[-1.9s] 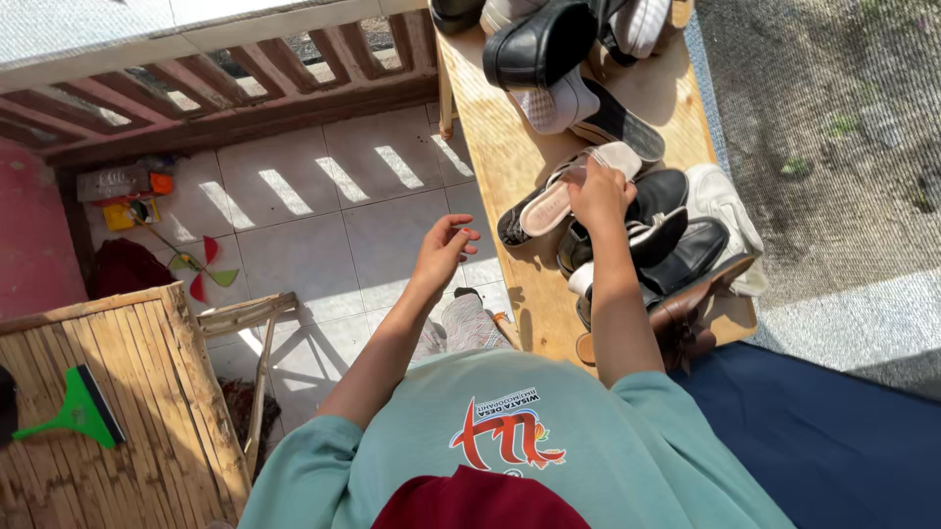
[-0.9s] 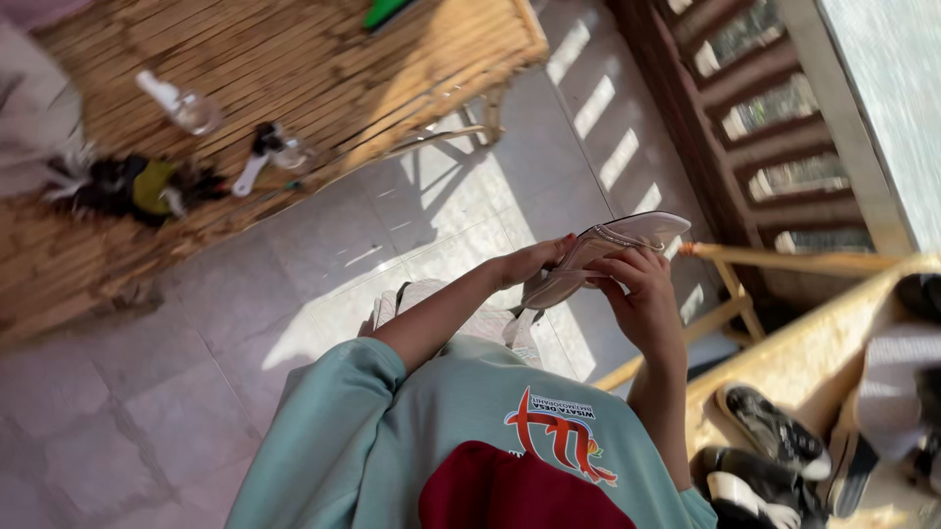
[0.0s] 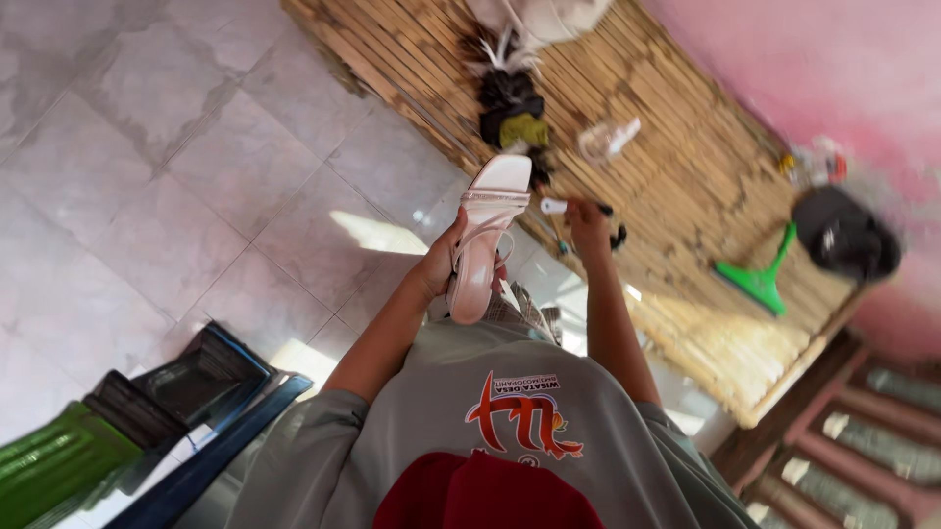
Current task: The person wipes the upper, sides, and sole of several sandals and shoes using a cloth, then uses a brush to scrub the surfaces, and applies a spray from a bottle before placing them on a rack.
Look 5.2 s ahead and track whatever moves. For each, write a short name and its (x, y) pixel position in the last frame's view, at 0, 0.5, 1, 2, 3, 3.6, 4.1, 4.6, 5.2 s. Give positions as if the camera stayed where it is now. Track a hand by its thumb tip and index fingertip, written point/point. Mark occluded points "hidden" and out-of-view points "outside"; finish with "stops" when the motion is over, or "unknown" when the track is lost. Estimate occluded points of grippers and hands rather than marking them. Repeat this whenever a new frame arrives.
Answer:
pale pink strappy sandal: (487, 235) (477, 211) (467, 207) (473, 216) (449, 210) (450, 211) (468, 198) (520, 170) (590, 160)
grey and white shoe brush: (573, 207) (573, 207) (622, 223) (471, 172) (463, 136) (464, 110) (462, 163) (565, 136) (637, 181)
left hand: (461, 206)/(507, 234) (440, 192)/(495, 193) (424, 194)/(484, 186) (430, 197)/(482, 197) (415, 202)/(442, 194) (400, 212)/(447, 196) (423, 183)/(467, 175) (481, 129)/(534, 154) (580, 125)/(608, 163)
right hand: (567, 201)/(565, 198) (570, 193)/(578, 191) (605, 192)/(606, 197) (491, 166)/(492, 147) (477, 137)/(485, 131) (489, 102)/(490, 106) (476, 162)/(484, 145) (580, 141)/(590, 135) (669, 186)/(661, 194)

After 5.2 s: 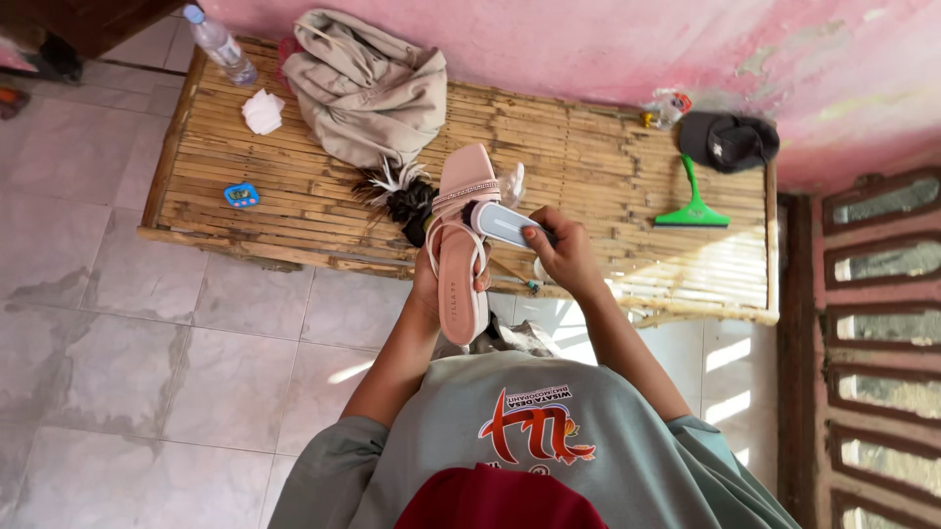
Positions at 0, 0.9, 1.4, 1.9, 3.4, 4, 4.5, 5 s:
pale pink strappy sandal: (462, 242) (732, 317) (775, 369) (795, 368) (799, 320) (780, 337) (777, 302) (757, 281)
grey and white shoe brush: (515, 229) (740, 348) (864, 395) (824, 405) (853, 417) (815, 369) (839, 398) (819, 389)
left hand: (436, 224)/(476, 236) (724, 269)/(745, 306) (795, 338)/(770, 379) (811, 337)/(788, 379) (787, 281)/(808, 325) (775, 298)/(789, 336) (784, 279)/(785, 292) (776, 265)/(756, 251)
right hand: (533, 222)/(535, 229) (778, 350)/(772, 356) (894, 411)/(875, 418) (856, 419)/(847, 430) (862, 443)/(840, 439) (806, 389)/(830, 383) (824, 417)/(843, 408) (797, 404)/(841, 397)

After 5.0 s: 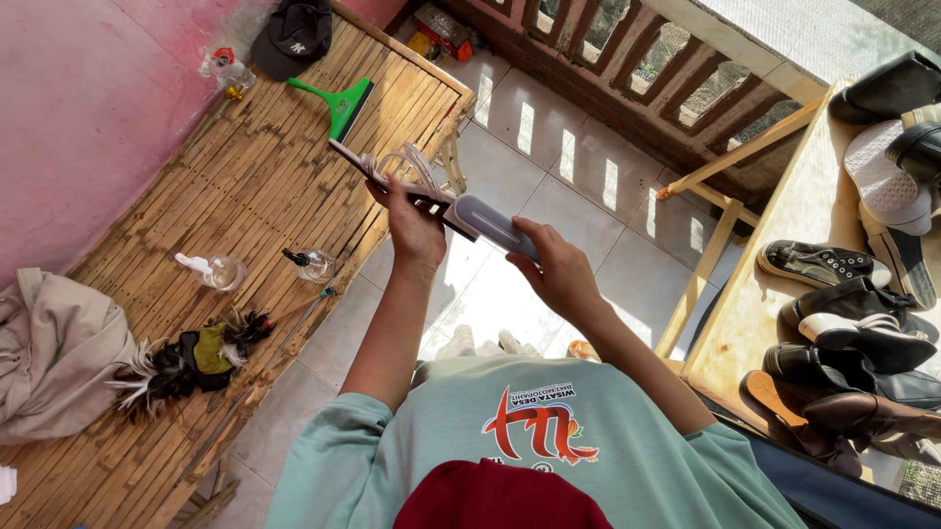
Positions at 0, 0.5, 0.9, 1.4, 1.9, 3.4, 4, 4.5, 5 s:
pale pink strappy sandal: (404, 191) (408, 189) (423, 199) (455, 200) (428, 185) (401, 220) (213, 357) outside outside
grey and white shoe brush: (500, 231) (479, 238) (504, 223) (496, 198) (480, 238) (515, 185) (297, 343) (204, 487) (207, 502)
left hand: (387, 180)/(379, 170) (374, 188)/(403, 172) (387, 183)/(414, 165) (409, 182)/(464, 170) (409, 182)/(429, 182) (387, 229)/(414, 220) (212, 370)/(225, 339) outside/(117, 498) outside
right hand: (506, 255)/(512, 218) (496, 260)/(500, 225) (511, 247)/(518, 214) (508, 230)/(508, 196) (494, 257)/(493, 223) (511, 207)/(509, 195) (313, 358)/(295, 325) (233, 485)/(196, 472) (232, 502)/(191, 501)

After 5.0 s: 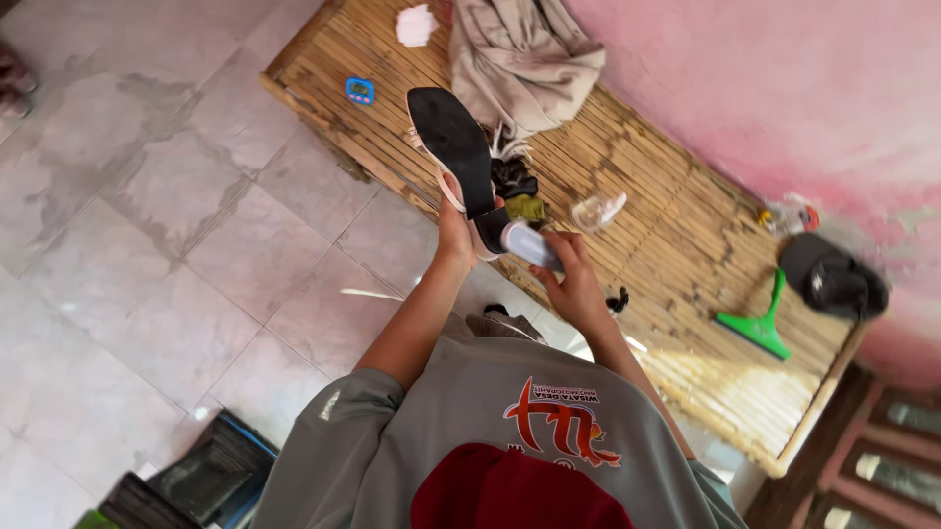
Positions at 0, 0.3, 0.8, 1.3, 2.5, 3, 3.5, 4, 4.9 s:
pale pink strappy sandal: (459, 165) (440, 175) (464, 214) (448, 232) (495, 271) (489, 273) (477, 279) (475, 282) (412, 275)
grey and white shoe brush: (537, 248) (517, 254) (519, 264) (537, 248) (490, 199) (477, 210) (470, 213) (489, 223) (495, 250)
left hand: (443, 173)/(481, 176) (430, 197)/(464, 192) (444, 245)/(448, 209) (425, 255)/(459, 232) (478, 293)/(507, 292) (477, 297)/(490, 281) (464, 294)/(495, 293) (456, 296)/(490, 298) (441, 284)/(416, 271)
right hand: (532, 268)/(541, 235) (527, 267)/(526, 232) (541, 271)/(515, 252) (546, 263)/(529, 245) (503, 221)/(492, 191) (489, 243)/(485, 206) (481, 237)/(476, 203) (494, 249)/(492, 213) (507, 264)/(490, 234)

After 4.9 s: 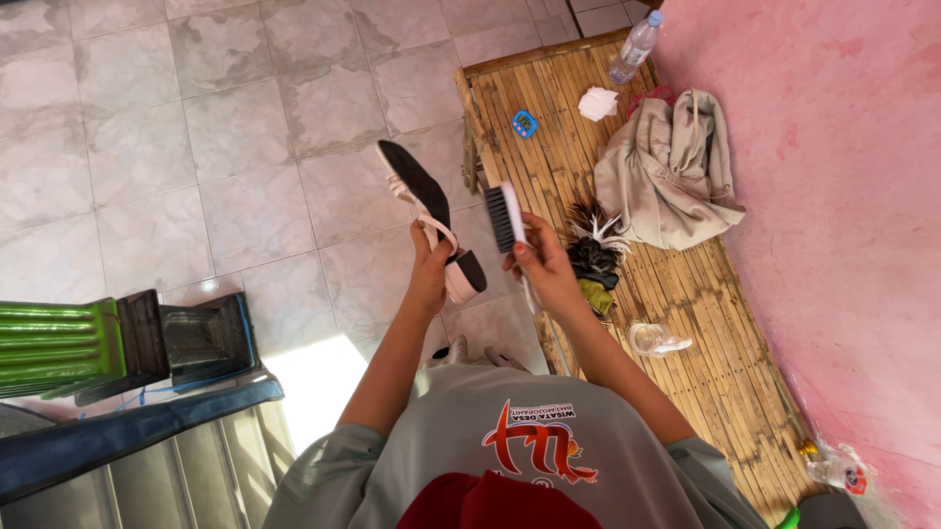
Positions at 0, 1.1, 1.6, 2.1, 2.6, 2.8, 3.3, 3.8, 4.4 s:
pale pink strappy sandal: (431, 217) (493, 267) (491, 261) (470, 222) (464, 224) (450, 221) (483, 251) (477, 243) (444, 191)
grey and white shoe brush: (512, 232) (509, 223) (507, 225) (526, 257) (506, 234) (542, 236) (517, 234) (530, 219) (505, 276)
left hand: (448, 239)/(435, 218) (491, 271)/(489, 240) (485, 262)/(481, 233) (447, 229)/(463, 211) (433, 221)/(471, 223) (447, 232)/(445, 211) (478, 258)/(476, 227) (473, 246)/(476, 223) (408, 184)/(453, 184)
right hand: (514, 248)/(515, 218) (512, 238)/(500, 205) (509, 245)/(497, 208) (536, 270)/(536, 234) (510, 255)/(515, 216) (544, 257)/(546, 218) (521, 250)/(511, 215) (533, 239)/(530, 202) (510, 292)/(498, 250)

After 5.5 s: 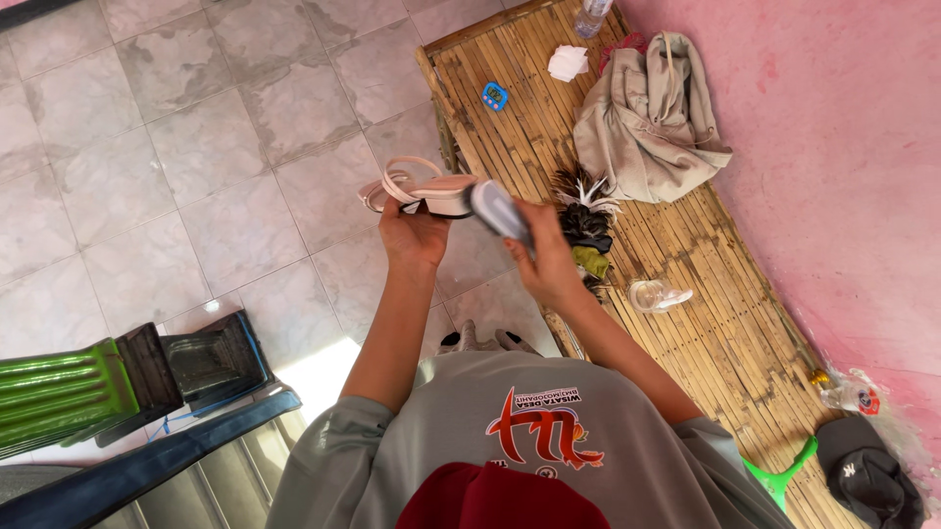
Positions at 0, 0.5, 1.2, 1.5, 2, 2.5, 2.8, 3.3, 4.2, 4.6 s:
pale pink strappy sandal: (419, 193) (427, 192) (459, 250) (458, 260) (475, 251) (511, 261) (514, 270) (521, 265) (503, 218) (481, 244)
grey and white shoe brush: (506, 217) (491, 236) (524, 188) (521, 186) (509, 218) (606, 290) (614, 285) (591, 300) (596, 333) (596, 333)
clear spray bottle with black nozzle: hidden hidden hidden hidden (604, 358) (604, 358) (604, 358) (604, 358) (603, 289) (558, 289)
left hand: (396, 192)/(413, 177) (405, 198)/(439, 184) (430, 229)/(464, 243) (437, 235)/(468, 250) (458, 228)/(489, 249) (499, 240)/(516, 256) (504, 251)/(520, 266) (513, 246)/(530, 261) (487, 206)/(509, 220) (456, 237)/(478, 238)
right hand: (507, 238)/(516, 203) (504, 251)/(500, 220) (519, 217)/(529, 180) (514, 217)/(525, 179) (514, 237)/(525, 202) (593, 287)/(604, 285) (604, 294)/(607, 282) (589, 317)/(590, 311) (638, 274)/(638, 271) (611, 243)/(578, 244)

